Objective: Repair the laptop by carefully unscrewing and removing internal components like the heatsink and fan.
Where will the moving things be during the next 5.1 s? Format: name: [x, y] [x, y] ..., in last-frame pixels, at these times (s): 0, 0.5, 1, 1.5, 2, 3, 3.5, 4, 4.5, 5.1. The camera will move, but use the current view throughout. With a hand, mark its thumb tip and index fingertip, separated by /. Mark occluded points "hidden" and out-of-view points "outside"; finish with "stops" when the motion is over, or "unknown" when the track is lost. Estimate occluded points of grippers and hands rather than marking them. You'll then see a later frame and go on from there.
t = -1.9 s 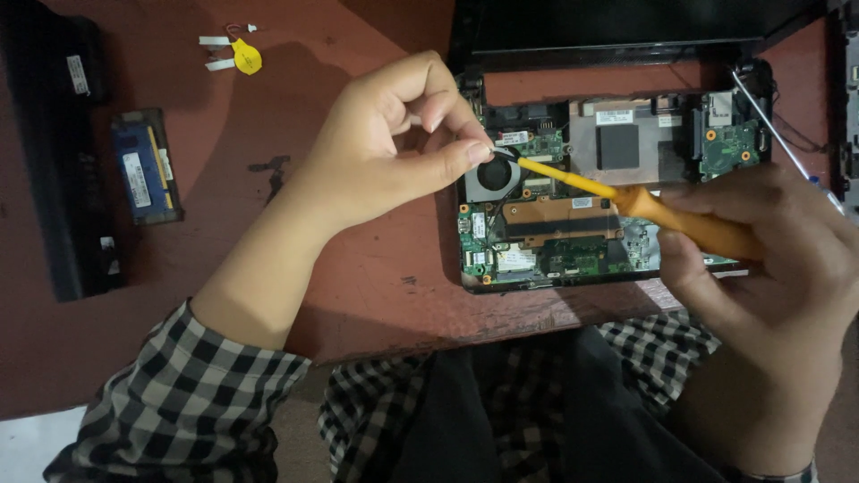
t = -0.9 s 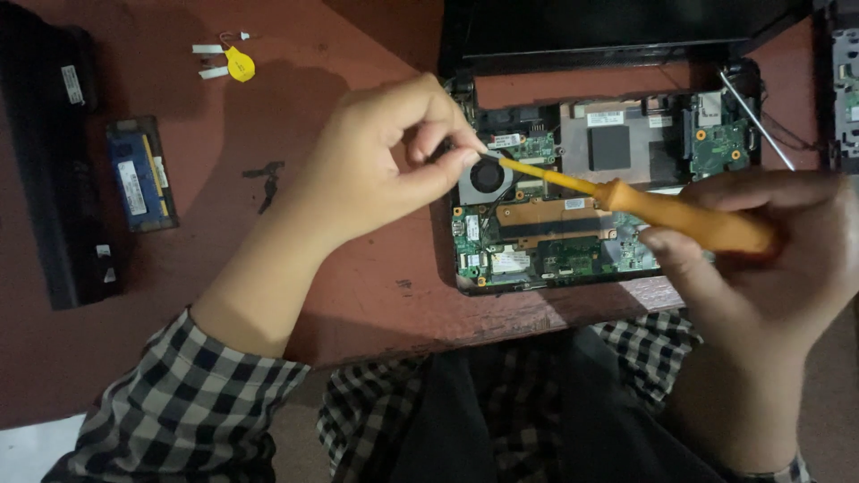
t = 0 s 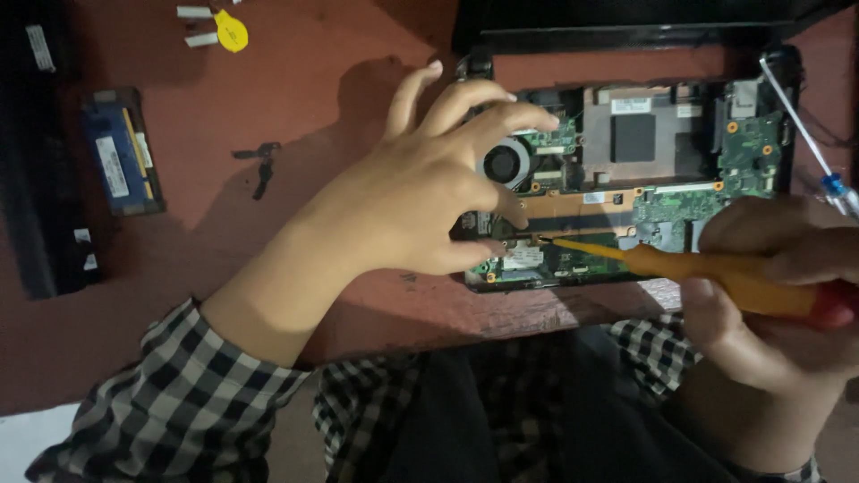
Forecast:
yellow-handled screwdriver: [651, 262] [642, 266] [625, 258] [621, 260] [628, 252] [617, 258] [619, 252] [616, 254] [612, 256] [603, 251]
left hand: [490, 253]/[507, 236] [493, 261]/[503, 238] [489, 241]/[495, 217] [474, 219]/[474, 207] [467, 216]/[479, 178] [459, 221]/[471, 197] [461, 212]/[475, 190] [464, 212]/[470, 187] [457, 211]/[467, 186] [456, 206]/[467, 185]
right hand: [689, 271]/[762, 265] [660, 286]/[649, 238] [730, 372]/[663, 317] [699, 360]/[671, 273] [683, 359]/[678, 283] [655, 344]/[648, 300] [656, 330]/[657, 292] [626, 330]/[646, 295] [618, 334]/[631, 290] [604, 326]/[616, 279]

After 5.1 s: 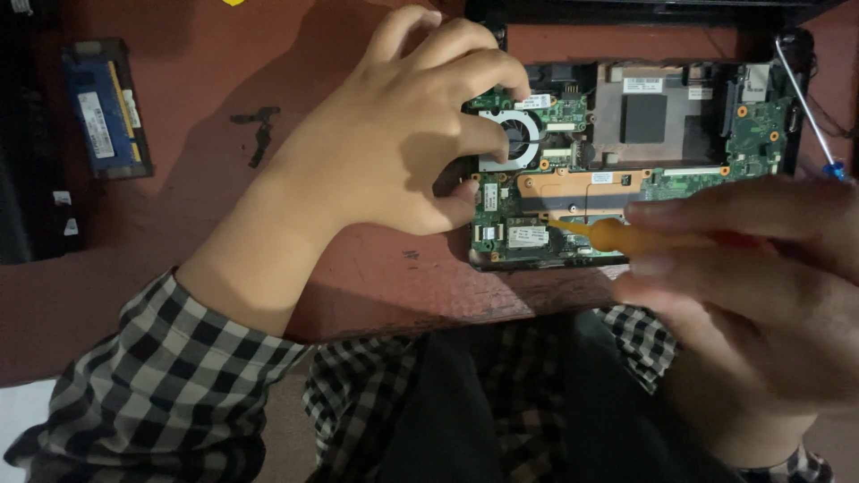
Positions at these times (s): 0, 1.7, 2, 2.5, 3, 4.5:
yellow-handled screwdriver: [613, 236] outside stops
thin black antenna wire: hidden hidden hidden [556, 205] [558, 203] [591, 194]
left hand: [470, 185]/[481, 165] [481, 159]/[508, 170] [512, 179]/[541, 186] [535, 182]/[556, 194] [540, 182]/[544, 182] [542, 189]/[531, 186]

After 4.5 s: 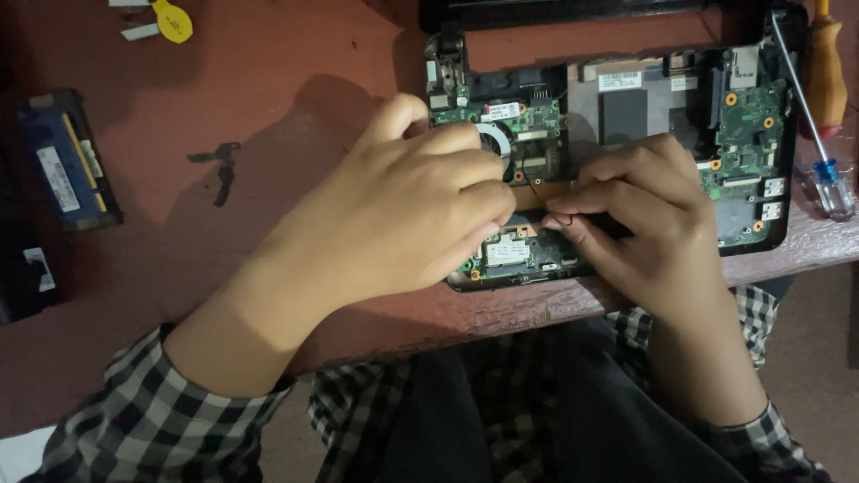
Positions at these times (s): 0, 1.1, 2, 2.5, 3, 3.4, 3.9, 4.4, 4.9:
thin black antenna wire: [548, 217] [534, 220] [526, 213] [521, 220] [520, 226] hidden hidden hidden hidden
left hand: [494, 216]/[485, 213] [478, 209]/[465, 240] [533, 224]/[504, 203] [511, 212]/[500, 212] [508, 212]/[499, 206] [511, 190]/[492, 210] [522, 173]/[495, 206] [511, 168]/[485, 211] [508, 179]/[487, 206]
right hand: [549, 211]/[560, 202] [539, 213]/[553, 205] [528, 201]/[543, 195] [527, 220]/[535, 208] [549, 213]/[533, 224] [551, 213]/[526, 232] [559, 213]/[528, 226] [555, 216]/[525, 230] [568, 228]/[519, 225]

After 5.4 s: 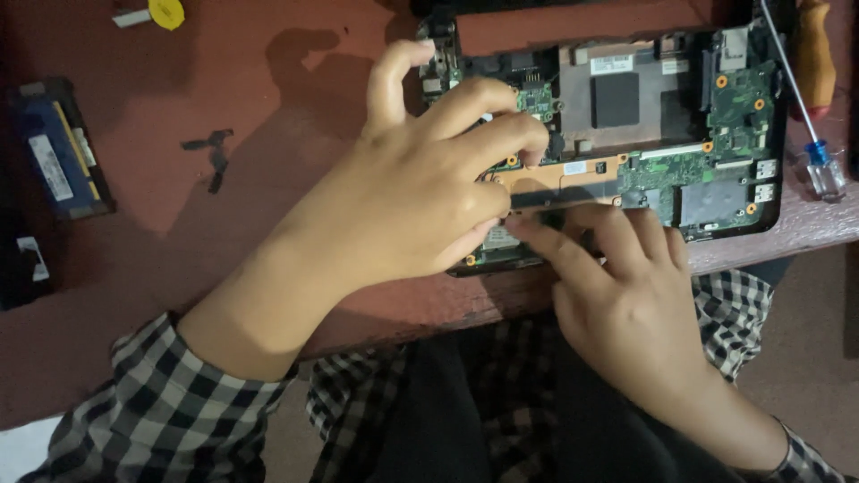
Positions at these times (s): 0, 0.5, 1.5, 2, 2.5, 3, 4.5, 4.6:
left hand: [493, 188]/[483, 199] [494, 192]/[497, 189] [504, 188]/[484, 198] [509, 167]/[488, 189] [488, 186]/[481, 190] [491, 192]/[487, 181] [524, 154]/[494, 188] [528, 155]/[503, 182]
right hand: [583, 262]/[522, 216] [588, 263]/[533, 216] [583, 256]/[518, 220] [582, 254]/[515, 219] [557, 234]/[500, 217] [555, 254]/[503, 220] [583, 235]/[543, 213] [582, 235]/[540, 213]

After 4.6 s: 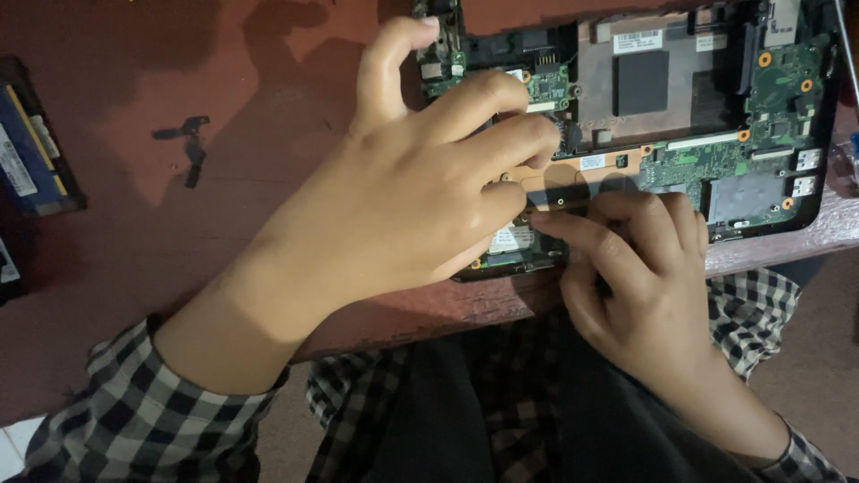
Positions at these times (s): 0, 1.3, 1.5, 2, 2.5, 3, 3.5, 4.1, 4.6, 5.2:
left hand: [529, 154]/[499, 184] [526, 146]/[492, 176] [521, 149]/[489, 176] [528, 147]/[502, 176] [525, 145]/[496, 174] [511, 192]/[519, 186] [521, 200]/[517, 226] [519, 201]/[536, 187] [559, 243]/[577, 158] [526, 195]/[516, 98]
right hand: [587, 239]/[541, 215] [577, 252]/[518, 221] [574, 266]/[520, 219] [587, 236]/[542, 210] [585, 241]/[532, 217] [591, 237]/[543, 213] [814, 168]/[831, 153] outside unknown

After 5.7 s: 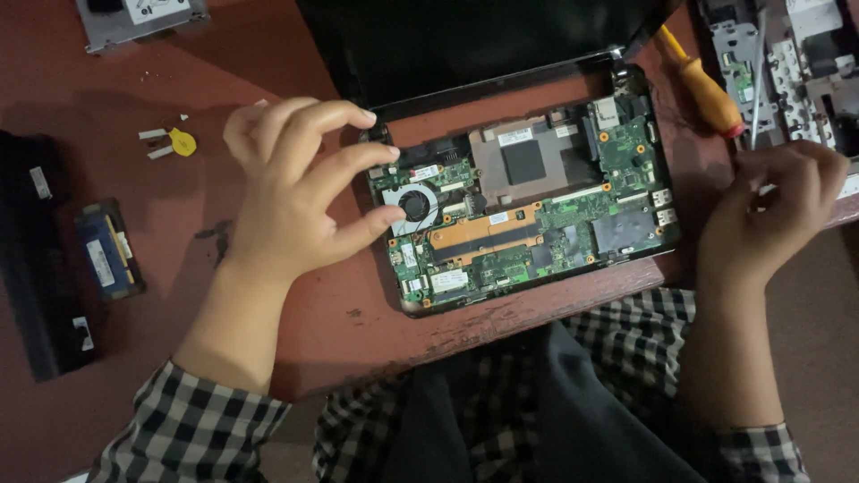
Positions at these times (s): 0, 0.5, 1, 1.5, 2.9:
blue clear-handled screwdriver: [754, 123] [739, 134] [725, 138] [724, 141] [692, 117]
yellow coin-cell battery: [183, 144] [183, 144] [185, 153] [211, 139] hidden
left hand: [406, 211]/[387, 157] [69, 141]/[76, 102] [157, 154]/[160, 133] [183, 130]/[191, 133] [564, 221]/[547, 222]
right hand: [756, 178]/[745, 167] [727, 167]/[723, 170] [720, 168]/[720, 166] [728, 170]/[726, 167] [660, 179]/[667, 188]

